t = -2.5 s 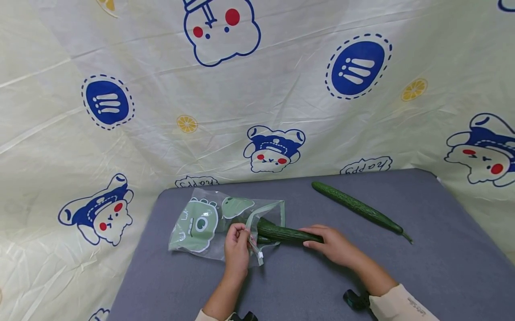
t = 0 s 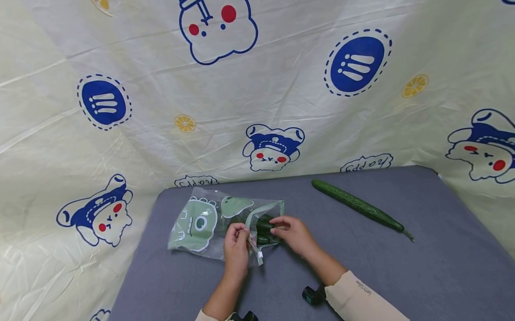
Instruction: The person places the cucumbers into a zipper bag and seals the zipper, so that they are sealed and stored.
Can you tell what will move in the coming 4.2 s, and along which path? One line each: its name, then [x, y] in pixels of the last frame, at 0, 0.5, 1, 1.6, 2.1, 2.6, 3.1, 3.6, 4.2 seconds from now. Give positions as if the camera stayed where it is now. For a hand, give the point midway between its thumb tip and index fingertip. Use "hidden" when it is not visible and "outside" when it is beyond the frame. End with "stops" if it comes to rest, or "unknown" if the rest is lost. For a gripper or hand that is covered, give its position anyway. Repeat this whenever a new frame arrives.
right hand: [279, 225] [274, 227] [276, 227] [286, 218] [306, 207] [331, 198] [359, 193] [378, 192] [381, 203]

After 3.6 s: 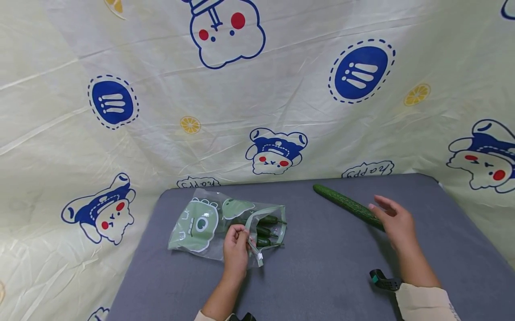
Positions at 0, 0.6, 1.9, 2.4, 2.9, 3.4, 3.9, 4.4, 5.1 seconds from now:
dark green cucumber: [360, 210] [359, 210] [358, 211] [351, 214] [342, 222] [334, 227] [328, 233] [309, 235] [282, 236]
right hand: [379, 198] [382, 209] [381, 216] [377, 221] [368, 228] [361, 231] [356, 237] [338, 238] [312, 237]

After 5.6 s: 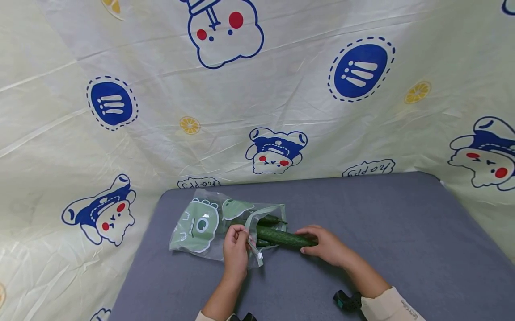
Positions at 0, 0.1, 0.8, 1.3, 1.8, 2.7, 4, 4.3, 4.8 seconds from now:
dark green cucumber: [272, 235] [272, 234] [265, 234] [262, 233] [260, 233] [247, 230] hidden hidden hidden
right hand: [305, 240] [307, 240] [297, 237] [296, 239] [302, 240] [287, 235] [276, 231] [287, 223] [290, 213]

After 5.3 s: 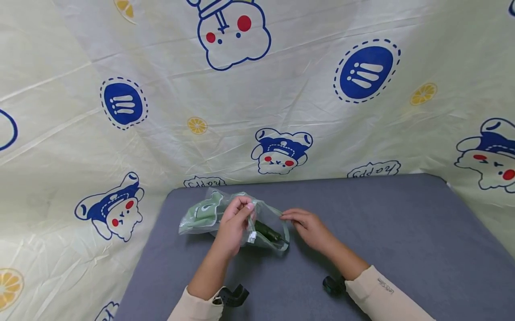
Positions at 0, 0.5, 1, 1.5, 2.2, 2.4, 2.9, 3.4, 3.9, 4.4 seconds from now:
clear zipper bag with green cartoon print: [234, 220] [252, 212] [262, 197] [288, 214] [300, 206] [297, 195] [300, 195] stops
left hand: [262, 205] [247, 176] [234, 152] [261, 174] [251, 175] [249, 163] [266, 158] [281, 160] stops
right hand: [294, 218] [303, 204] [316, 169] [341, 156] [360, 141] [363, 135] [333, 141] [294, 154] [294, 159] [296, 161]

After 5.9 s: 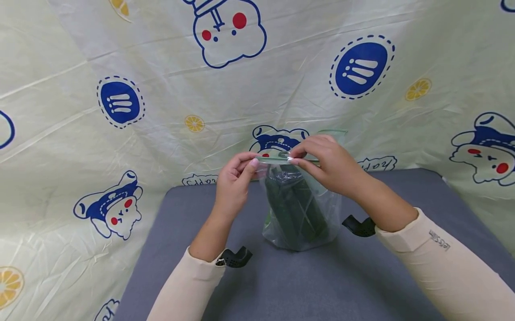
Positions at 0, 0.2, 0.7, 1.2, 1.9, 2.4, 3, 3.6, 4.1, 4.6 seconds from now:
clear zipper bag with green cartoon print: [300, 196] [300, 196] [300, 197] [298, 196] [296, 196] [291, 193] [290, 192] [290, 186] [282, 154] [280, 169]
left hand: [267, 160] [266, 160] [261, 160] [253, 159] [247, 160] [237, 160] [237, 160] [238, 152] [240, 135] [240, 165]
right hand: [301, 161] [302, 162] [308, 161] [315, 158] [328, 156] [349, 149] [350, 146] [345, 129] [338, 114] [339, 145]

